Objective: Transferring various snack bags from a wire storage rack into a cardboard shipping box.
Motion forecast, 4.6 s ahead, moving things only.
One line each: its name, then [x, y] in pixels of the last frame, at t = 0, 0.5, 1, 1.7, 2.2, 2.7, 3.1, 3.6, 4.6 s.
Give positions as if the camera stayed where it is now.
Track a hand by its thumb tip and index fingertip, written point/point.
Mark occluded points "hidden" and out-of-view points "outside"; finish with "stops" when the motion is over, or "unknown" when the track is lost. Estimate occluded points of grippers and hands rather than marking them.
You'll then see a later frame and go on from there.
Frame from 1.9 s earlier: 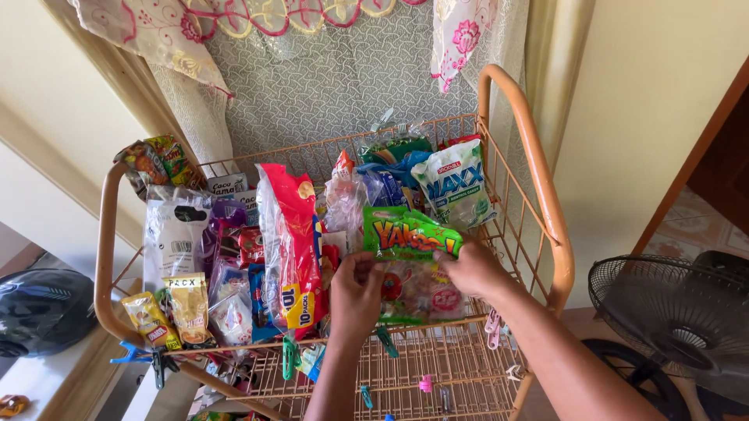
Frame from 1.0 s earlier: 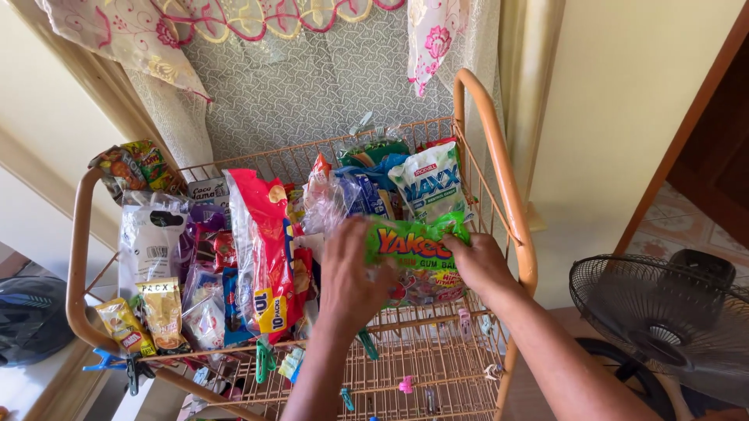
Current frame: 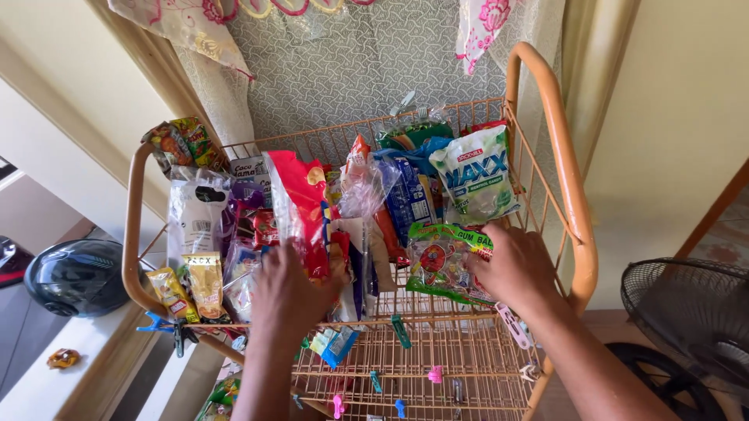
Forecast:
green Yakee gum ball bag: [449, 263] [448, 263] [470, 303] [487, 248] [309, 337] outside outside outside outside
red Fita cracker bag: [300, 216] [305, 180] [460, 216] [398, 211] [101, 333] outside outside outside outside
left hand: [334, 264]/[277, 231] [326, 244]/[285, 228] [460, 273]/[438, 237] [425, 235]/[406, 220] [233, 258]/[207, 232] outside outside outside outside
right hand: [466, 257]/[477, 234] [465, 259]/[484, 240] [473, 262]/[480, 247] [495, 234]/[507, 211] unknown

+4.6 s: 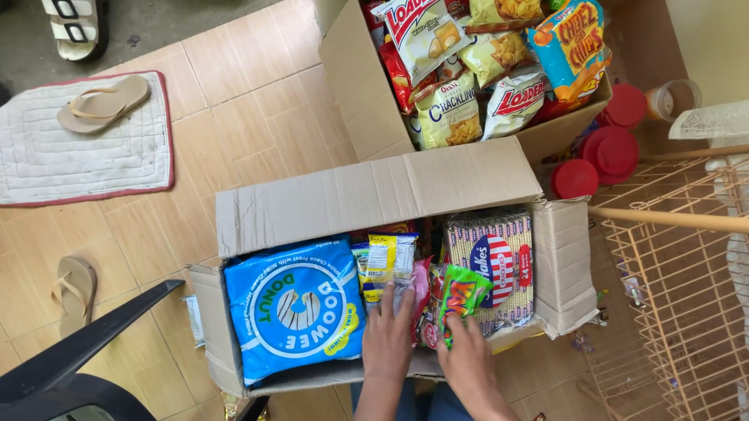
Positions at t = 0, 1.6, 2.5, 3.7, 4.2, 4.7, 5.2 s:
left hand: [403, 328]/[408, 289] [648, 198]/[589, 122] unknown
right hand: [442, 335]/[453, 315] outside unknown

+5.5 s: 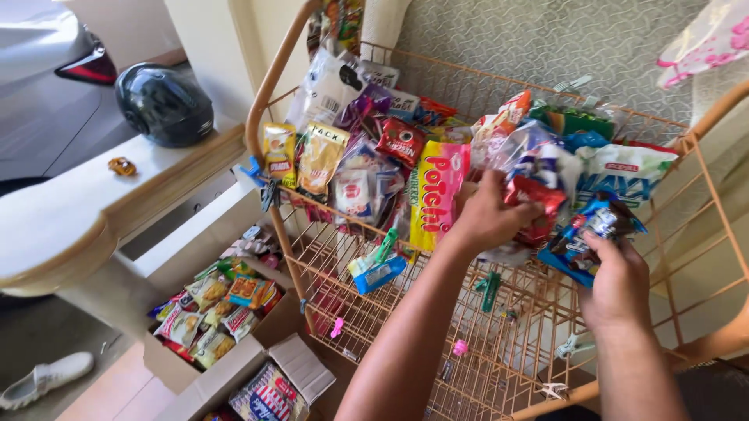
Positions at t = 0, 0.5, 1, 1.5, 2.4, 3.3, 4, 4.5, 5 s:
blue cookie packet: [591, 237] [586, 246] [577, 222] [346, 221] [235, 380] [254, 398] [219, 412] [225, 409] [226, 406]
red Nescafe sachet: [535, 208] [540, 223] [492, 180] [121, 235] [213, 408] [210, 401] hidden hidden hidden
white, blue and purple snack bar bag: [544, 172] [595, 192] [547, 191] [300, 211] [213, 381] [233, 396] [206, 398] stops
left hand: [539, 209]/[514, 185] [531, 207]/[520, 198] [479, 179]/[462, 156] [99, 242]/[77, 227] [212, 412]/[205, 417] [212, 419]/[213, 419] outside/[213, 417] outside/[212, 409] outside/[217, 405]
right hand: [591, 235]/[593, 215] [579, 241]/[584, 215] [571, 222]/[578, 191] [344, 207]/[338, 192] [234, 381]/[234, 372] [250, 398]/[252, 391] [221, 418]/[227, 393] [230, 410]/[230, 395] [228, 409]/[227, 393]

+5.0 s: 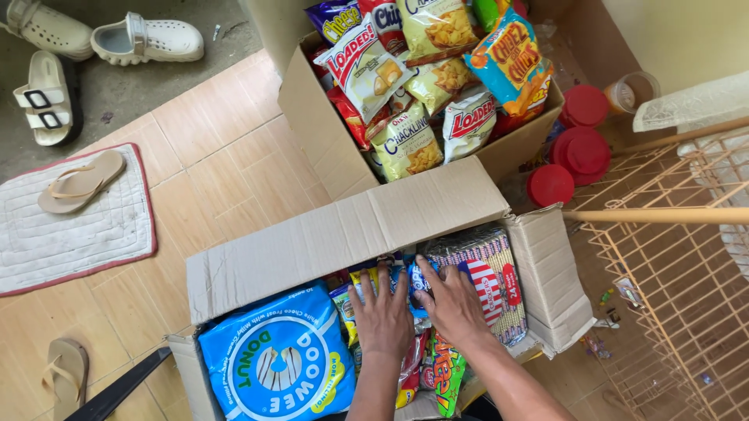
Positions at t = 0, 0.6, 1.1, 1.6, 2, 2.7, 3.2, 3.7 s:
right hand: [420, 293]/[421, 260] [440, 310]/[436, 276] unknown

